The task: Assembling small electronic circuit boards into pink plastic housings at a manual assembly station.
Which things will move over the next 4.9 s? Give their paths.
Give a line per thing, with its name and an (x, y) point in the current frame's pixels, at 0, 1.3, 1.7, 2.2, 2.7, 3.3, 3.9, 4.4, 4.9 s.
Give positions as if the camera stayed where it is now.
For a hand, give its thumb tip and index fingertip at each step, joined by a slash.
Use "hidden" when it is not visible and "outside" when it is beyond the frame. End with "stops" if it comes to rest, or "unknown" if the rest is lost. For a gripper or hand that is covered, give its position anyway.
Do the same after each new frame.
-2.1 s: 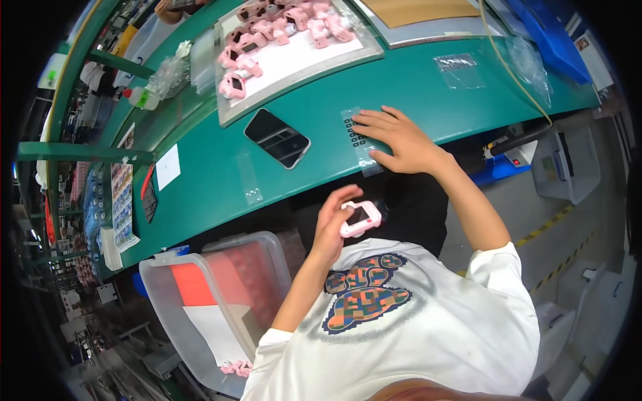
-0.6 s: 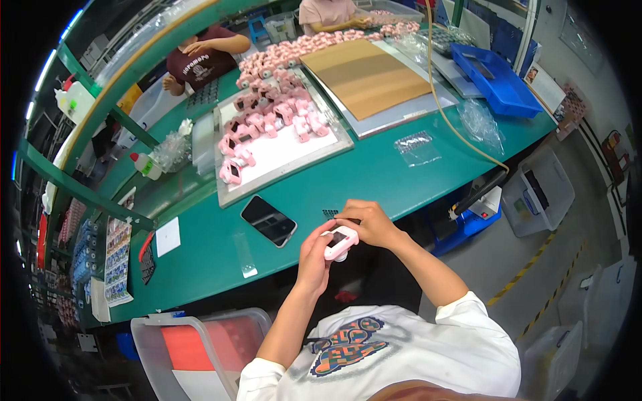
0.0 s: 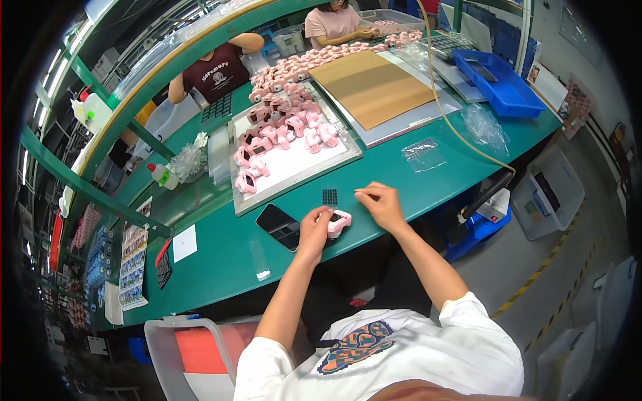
pink toy camera housing: (337, 223) (447, 244) (467, 235) (434, 238) (450, 224) (473, 286) (468, 294) stops
tiny black square piece: (356, 191) hidden hidden hidden (460, 323) (485, 280) hidden hidden hidden
left hand: (328, 213)/(333, 209) (438, 234)/(453, 229) (468, 223)/(472, 221) (432, 223)/(438, 230) (444, 213)/(450, 217) (471, 277)/(486, 272) (471, 290)/(482, 282) stops
right hand: (361, 197)/(358, 195) (479, 326)/(480, 323) (467, 319)/(468, 315) (455, 332)/(455, 330) (460, 326)/(458, 324) (494, 284)/(495, 282) (481, 299)/(482, 298) stops

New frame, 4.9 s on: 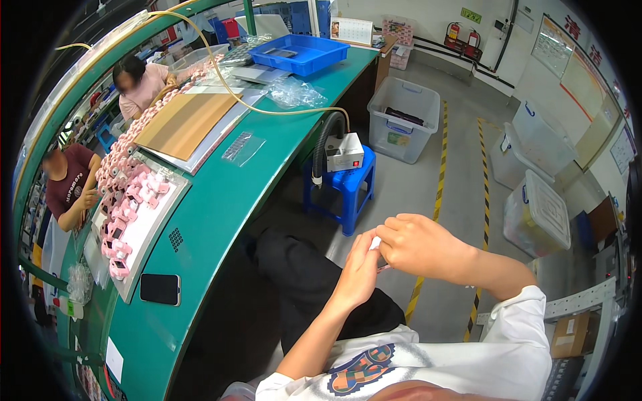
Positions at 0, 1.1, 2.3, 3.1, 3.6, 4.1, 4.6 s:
pink toy camera housing: (378, 253) (383, 260) (388, 262) (342, 268) (137, 309) (122, 247) (117, 266)
clear sheet of small black squares: (176, 240) (176, 240) (176, 240) (176, 240) (176, 240) (176, 240) (185, 265)
left hand: (375, 247)/(383, 234) (373, 263)/(385, 234) (384, 268)/(393, 238) (336, 267)/(344, 248) (125, 312)/(117, 293) (119, 237)/(113, 233) (242, 356)/(249, 365)
right hand: (395, 245)/(394, 244) (392, 245)/(392, 246) (394, 252)/(397, 251) (341, 256)/(349, 257) (250, 322)/(255, 330) (272, 342)/(273, 342) (201, 273)/(187, 263)

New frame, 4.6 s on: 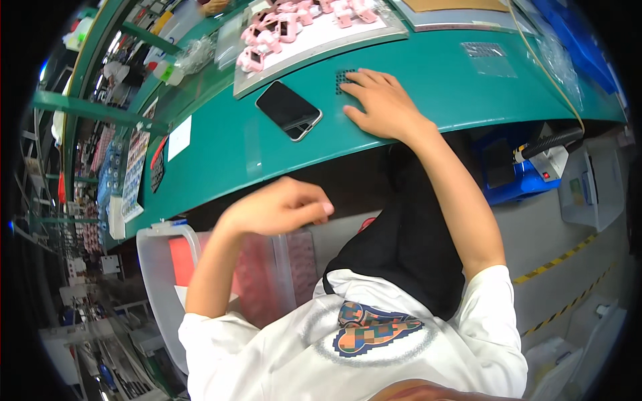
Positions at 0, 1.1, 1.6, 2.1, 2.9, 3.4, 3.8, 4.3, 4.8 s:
pink toy camera housing: hidden hidden hidden hidden hidden hidden (232, 359) (222, 333) (219, 327)
clear sheet of small black squares: (345, 83) (384, 140) hidden hidden (413, 95) (406, 62) stops
left hand: (326, 206)/(323, 217) (382, 150)/(391, 150) (396, 116)/(404, 114) (412, 95)/(418, 93) (392, 98)/(391, 101) (209, 358)/(210, 360) (220, 358)/(220, 361) (219, 339)/(211, 330) (222, 325)/(214, 331)
right hand: (356, 102)/(349, 84) (391, 159)/(388, 149) (406, 119)/(402, 113) (419, 97)/(416, 95) (427, 75)/(427, 70) (441, 74)/(440, 71) (451, 77)/(449, 74) (456, 73)/(454, 70) (454, 79)/(452, 76)

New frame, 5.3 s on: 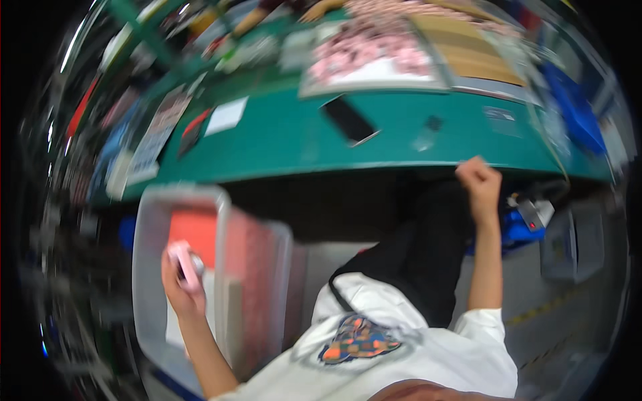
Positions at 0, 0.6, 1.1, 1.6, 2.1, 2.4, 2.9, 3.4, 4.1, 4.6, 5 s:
pink toy camera housing: (185, 267) (490, 216) (488, 193) (493, 214) (500, 263) (495, 271) (498, 273) (495, 273) (489, 271) (398, 94) (357, 57)
tiny black square piece: hidden hidden (469, 318) (474, 314) (515, 264) (506, 267) (507, 272) (497, 269) (493, 264) hidden hidden
left hand: (180, 259)/(180, 242) (491, 218)/(490, 210) (490, 195)/(488, 192) (500, 208)/(499, 208) (497, 263)/(512, 258) (491, 273)/(508, 264) (499, 277)/(511, 265) (493, 267)/(506, 264) (483, 266)/(499, 262) (403, 98)/(401, 82) (359, 57)/(353, 43)
right hand: (462, 172)/(461, 174) (470, 323)/(473, 320) (465, 321)/(467, 319) (473, 317)/(475, 314) (518, 273)/(521, 268) (510, 278)/(512, 277) (510, 282)/(512, 284) (502, 280)/(507, 273) (499, 277)/(501, 268) (432, 227)/(429, 218) (405, 230)/(402, 227)

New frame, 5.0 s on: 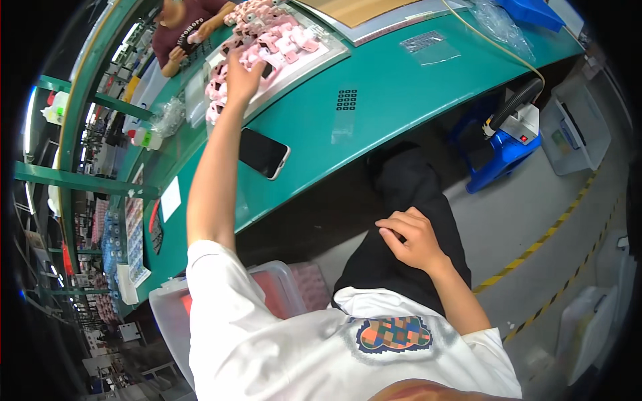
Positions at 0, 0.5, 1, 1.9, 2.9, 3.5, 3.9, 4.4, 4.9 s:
pink toy camera housing: (259, 66) (246, 81) hidden hidden hidden hidden hidden hidden hidden
pink toy camera housing: hidden hidden hidden hidden outside (223, 379) (233, 304) (487, 160) (475, 139)
clear sheet of small black squares: (346, 101) (348, 112) (344, 170) (322, 122) (341, 97) stops
tiny black square piece: hidden hidden hidden hidden hidden hidden (436, 238) (515, 260) (515, 250)
left hand: (260, 65)/(248, 54) (332, 230)/(331, 229) (350, 178)/(359, 173) (332, 129)/(339, 138) outside (229, 380)/(222, 382) (242, 318)/(222, 299) (481, 158)/(477, 159) (469, 135)/(466, 137)
right hand: (385, 231)/(381, 229) (362, 127)/(354, 114) (370, 181)/(356, 172) (380, 163)/(376, 158) (416, 219)/(413, 214) (418, 215)/(414, 210) (437, 240)/(435, 232) (509, 267)/(513, 258) unknown

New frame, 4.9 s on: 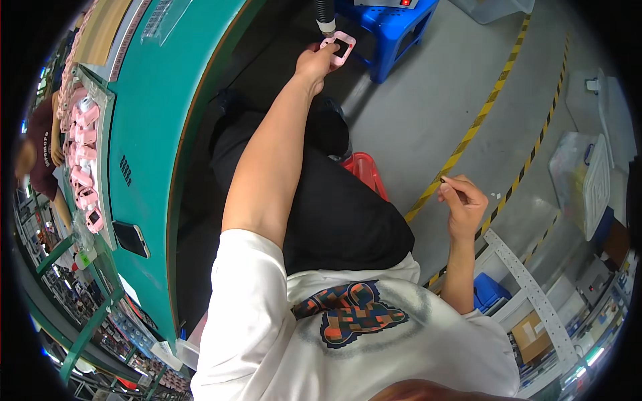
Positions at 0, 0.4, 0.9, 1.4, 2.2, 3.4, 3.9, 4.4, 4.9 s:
pink toy camera housing: (338, 48) (381, 82) (363, 249) (354, 277) (351, 234) (109, 174) (103, 202) hidden hidden
clear sheet of small black squares: (125, 170) (125, 170) (125, 170) (125, 170) (125, 170) (125, 170) (141, 204) (172, 191) (186, 159)
tiny black square piece: (451, 174) (446, 167) (369, 236) hidden hidden hidden hidden hidden hidden
left hand: (332, 46)/(332, 48) (370, 78)/(375, 75) (366, 245)/(382, 207) (362, 258)/(379, 228) (336, 217)/(347, 183) (276, 297)/(279, 286) (292, 302)/(293, 295) outside (334, 376)/(339, 377)

